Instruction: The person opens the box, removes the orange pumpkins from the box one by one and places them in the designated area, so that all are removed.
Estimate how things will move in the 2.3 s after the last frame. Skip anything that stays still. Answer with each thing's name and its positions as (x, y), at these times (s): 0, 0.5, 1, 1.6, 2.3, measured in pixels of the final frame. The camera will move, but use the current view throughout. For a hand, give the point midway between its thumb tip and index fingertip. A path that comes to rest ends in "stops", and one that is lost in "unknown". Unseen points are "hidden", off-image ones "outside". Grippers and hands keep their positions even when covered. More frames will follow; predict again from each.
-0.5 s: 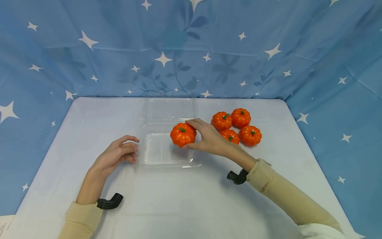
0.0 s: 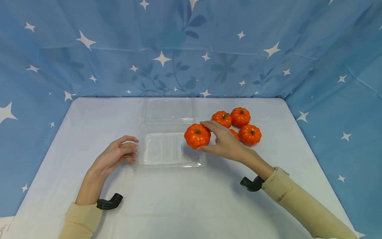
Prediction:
small orange pumpkin: (197, 136) (214, 140) (235, 145) (249, 149) hidden
right hand: (202, 136) (220, 140) (241, 146) (255, 150) unknown

